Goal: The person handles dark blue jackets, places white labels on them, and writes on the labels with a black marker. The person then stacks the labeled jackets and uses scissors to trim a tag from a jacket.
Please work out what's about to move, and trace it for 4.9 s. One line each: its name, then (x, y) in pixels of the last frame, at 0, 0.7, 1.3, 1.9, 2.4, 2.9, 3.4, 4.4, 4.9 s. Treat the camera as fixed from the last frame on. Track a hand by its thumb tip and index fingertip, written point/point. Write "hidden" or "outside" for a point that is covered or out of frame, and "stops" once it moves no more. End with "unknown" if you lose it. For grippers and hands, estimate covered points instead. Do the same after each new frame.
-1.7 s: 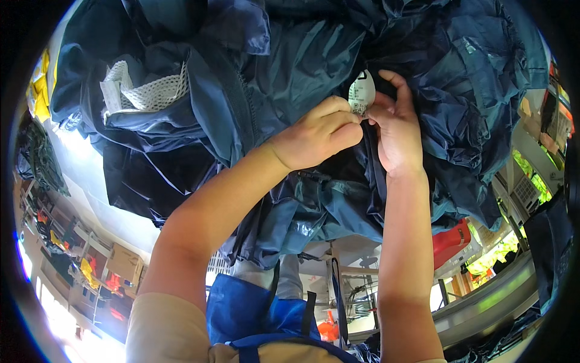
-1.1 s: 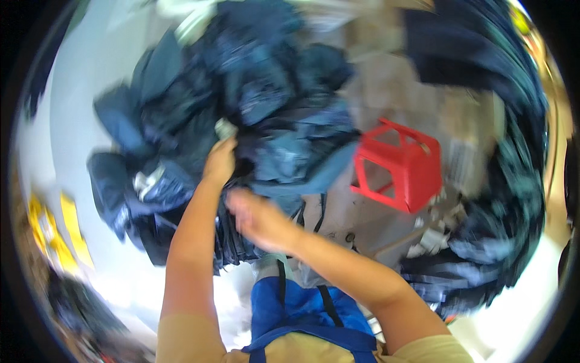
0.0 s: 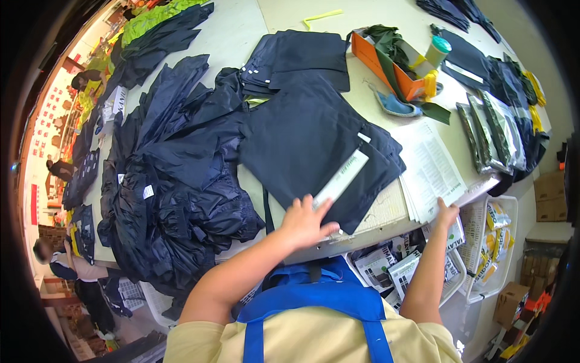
navy zip pouch: (304, 62) (306, 69) (259, 92) (287, 169) (297, 173) (296, 180) (296, 180) hidden hidden
navy zip pouch: hidden hidden (278, 53) (278, 53) (278, 53) (290, 57) (266, 61) (259, 166) (286, 183)
printed white insert sheet: (430, 168) (458, 179) (438, 156) (387, 209) (348, 189) (338, 200) (338, 200) hidden hidden
printed white insert sheet: hidden hidden hidden (378, 124) (378, 124) (428, 163) (434, 167) (343, 173) (327, 187)
stack of navy pouches with inserts: (317, 154) (303, 145) stops
left hand: (335, 228)/(328, 201) (273, 90)/(277, 85) (263, 138)/(267, 128) (305, 184)/(300, 182) (319, 171)/(315, 173) (271, 89)/(275, 82) (238, 49)/(240, 48) (289, 171)/(285, 172) (286, 104)/(285, 90)
right hand: (439, 199)/(448, 204) (478, 219)/(476, 213) (480, 218)/(478, 210) (444, 220)/(438, 216) (359, 194)/(359, 195) (440, 200)/(454, 209) (461, 206)/(461, 210) (402, 176)/(396, 177) (435, 195)/(455, 198)

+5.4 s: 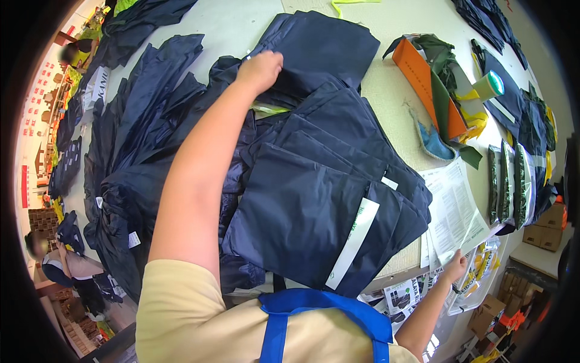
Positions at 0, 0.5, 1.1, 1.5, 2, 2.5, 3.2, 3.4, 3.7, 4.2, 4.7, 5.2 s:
navy zip pouch: (313, 56) (270, 211) (261, 215) (277, 214) (282, 214) (282, 214) hidden hidden hidden hidden hidden hidden
navy zip pouch: hidden (310, 60) (310, 60) (310, 60) (310, 60) (309, 59) (274, 210) (272, 208) (275, 218) (294, 221) (294, 221) hidden
navy zip pouch: hidden hidden hidden hidden hidden hidden (310, 59) (310, 59) (310, 59) (310, 59) (311, 54) (297, 174)
printed white insert sheet: (455, 211) (496, 217) (365, 247) (364, 228) (364, 219) stops
printed white insert sheet: hidden hidden (451, 208) (451, 208) (451, 208) (451, 215) (495, 210) (434, 213) (379, 235) (354, 237) stops
printed white insert sheet: hidden hidden hidden hidden hidden hidden hidden hidden (459, 213) (459, 213) (454, 204) (489, 207)
left hand: (278, 65)/(277, 65) (323, 253)/(329, 238) (308, 230)/(301, 227) (321, 217)/(312, 217) (311, 161)/(312, 152) (274, 80)/(274, 81) (297, 226)/(293, 208) (291, 223)/(286, 214) (292, 207)/(286, 208) (295, 117)/(297, 97) (276, 76)/(277, 74) (334, 219)/(342, 194)
right hand: (458, 252)/(455, 255) (498, 275)/(499, 266) (415, 258)/(411, 253) (387, 250)/(385, 241) (398, 242)/(398, 234) (454, 251)/(453, 255) (496, 264)/(496, 259) (478, 264)/(478, 258) (439, 256)/(433, 254) (459, 228)/(471, 228) (462, 244)/(459, 245) (499, 267)/(497, 261)

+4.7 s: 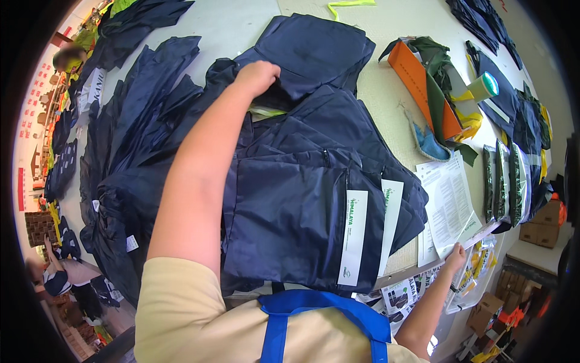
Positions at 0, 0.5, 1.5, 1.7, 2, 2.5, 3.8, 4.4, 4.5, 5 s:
navy zip pouch: (308, 56) (296, 175) (286, 224) (296, 225) (300, 224) (300, 224) hidden hidden hidden hidden
navy zip pouch: hidden (303, 67) (303, 67) (303, 67) (294, 65) (295, 108) (300, 217) (297, 208) stops
navy zip pouch: hidden hidden hidden hidden hidden hidden (313, 78) (309, 59) (307, 60) (282, 165)
printed white insert sheet: (450, 204) (485, 206) (379, 249) (360, 242) (360, 242) (360, 242) hidden hidden hidden hidden
printed white insert sheet: hidden hidden (457, 229) (457, 229) (448, 201) (464, 206) (341, 240) stops
printed white insert sheet: hidden hidden hidden hidden hidden hidden (448, 217) (446, 204) (446, 203) (454, 217)
left hand: (273, 78)/(274, 76) (333, 219)/(341, 194) (317, 225)/(309, 226) (331, 233)/(326, 229) (277, 110)/(278, 87) (309, 140)/(304, 130) (330, 236)/(323, 232) (277, 92)/(279, 92) (269, 78)/(271, 75) (304, 216)/(306, 207)
right hand: (459, 243)/(456, 245) (496, 265)/(494, 259) (427, 255)/(423, 252) (386, 244)/(383, 240) (444, 238)/(457, 247) (474, 247)/(471, 249) (401, 262)/(407, 250) (437, 240)/(448, 249) (441, 240)/(447, 247) (463, 254)/(466, 254)

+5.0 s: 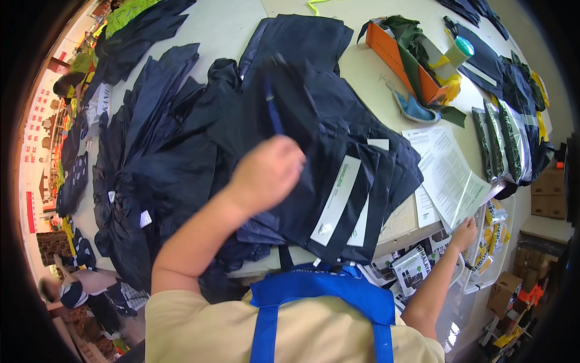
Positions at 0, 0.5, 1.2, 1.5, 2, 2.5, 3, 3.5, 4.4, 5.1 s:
navy zip pouch: (267, 113) (287, 168) (286, 168) (304, 179) (304, 179) (304, 179) hidden hidden hidden hidden
navy zip pouch: (299, 41) (299, 41) (299, 41) (299, 41) (290, 52) (290, 45) (280, 191) (270, 185) (292, 189) (314, 169)
printed white insert sheet: (453, 180) (423, 178) (372, 182) (351, 190) (351, 190) (351, 190) (351, 190) hidden hidden hidden
printed white insert sheet: hidden hidden (447, 175) (447, 175) (451, 178) (445, 172) (452, 176) (400, 177) (360, 193) (376, 206)
stack of navy pouches with inserts: (326, 172) (326, 172) (326, 172) (326, 172) (326, 172) (326, 172) (326, 172) (326, 172) (326, 172) (322, 159)
left hand: (297, 169)/(297, 160) (296, 188)/(293, 175) (317, 174)/(310, 173) (317, 149)/(315, 145) (257, 85)/(261, 83) (234, 47)/(235, 45) (318, 211)/(312, 188) (291, 179)/(288, 179) (335, 200)/(330, 197) (282, 78)/(297, 64)
right hand: (469, 217)/(473, 218) (472, 226)/(472, 221) (415, 205)/(414, 200) (409, 190)/(410, 183) (456, 216)/(462, 224) (452, 207)/(452, 215) (467, 212)/(472, 208) (461, 218)/(456, 217) (365, 214)/(366, 214) (362, 216)/(366, 210)

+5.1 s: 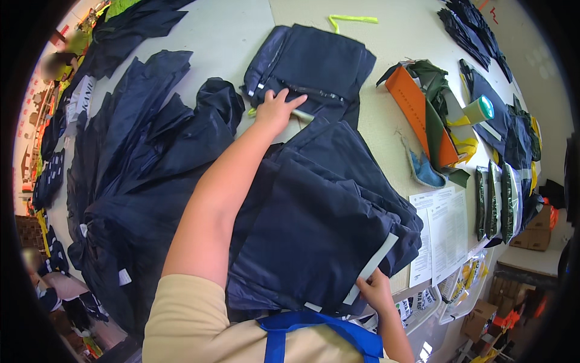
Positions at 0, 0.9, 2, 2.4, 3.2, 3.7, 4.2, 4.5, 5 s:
navy zip pouch: (313, 231) (308, 254) (317, 219) (315, 219) (315, 219) (315, 219) (315, 219) (317, 224) (320, 212)
printed white insert sheet: (372, 268) (348, 277) (337, 274) (339, 276) (339, 276) (339, 276) (339, 276) (339, 271) (322, 259)
stack of empty navy pouches: (310, 73) (319, 50) stops
stack of navy pouches with inserts: (322, 218) (318, 236) (317, 219) (319, 217) (319, 217) (319, 217) (319, 217) (322, 221) (323, 221)
black marker pen: hidden hidden hidden hidden hidden hidden hidden (454, 154) (453, 184)
left hand: (284, 112)/(305, 98) (268, 304)/(266, 299) (295, 276)/(262, 254) (297, 277)/(263, 253) (294, 278)/(261, 255) (294, 279)/(262, 255) (295, 276)/(263, 253) (294, 271)/(263, 251) (285, 235)/(272, 220)
right hand: (357, 279)/(361, 272) (374, 191)/(395, 167) (419, 121)/(417, 119) (427, 127)/(425, 124) (440, 113)/(436, 120) (435, 137)/(434, 127) (459, 122)/(458, 114) (437, 161)/(439, 157) (379, 233)/(387, 225)

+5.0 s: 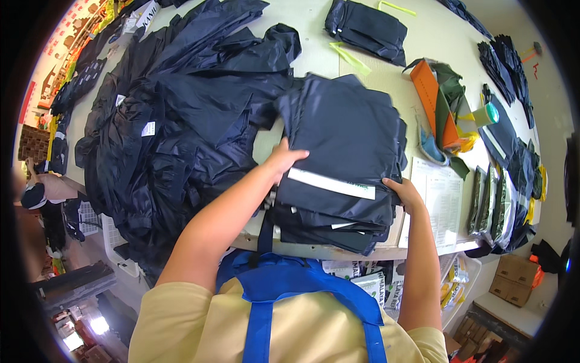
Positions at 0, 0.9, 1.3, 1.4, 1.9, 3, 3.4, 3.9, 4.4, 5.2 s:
navy zip pouch: (340, 145) (347, 158) (341, 151) stops
printed white insert sheet: (332, 183) (338, 196) (326, 192) stops
stack of navy pouches with inserts: (337, 163) (350, 170) (341, 167) stops
black marker pen: (453, 154) (440, 197) (365, 181) (355, 187) (343, 234) (353, 196) (348, 201) (348, 206) (363, 196) (343, 182)
left hand: (306, 154)/(297, 143) (314, 210)/(298, 179) (311, 217)/(290, 175) (318, 226)/(305, 182) (314, 251)/(307, 256) (312, 202)/(310, 203) (308, 201)/(309, 203) (312, 199)/(314, 194) (314, 204)/(313, 199) (298, 185)/(297, 186)
right hand: (384, 180)/(391, 184) (421, 196)/(428, 199) (371, 176)/(358, 179) (355, 183)/(346, 185) (327, 230)/(322, 239) (327, 197)/(333, 194) (320, 201)/(328, 198) (335, 205)/(338, 195) (336, 192)/(337, 188) (314, 180)/(321, 180)

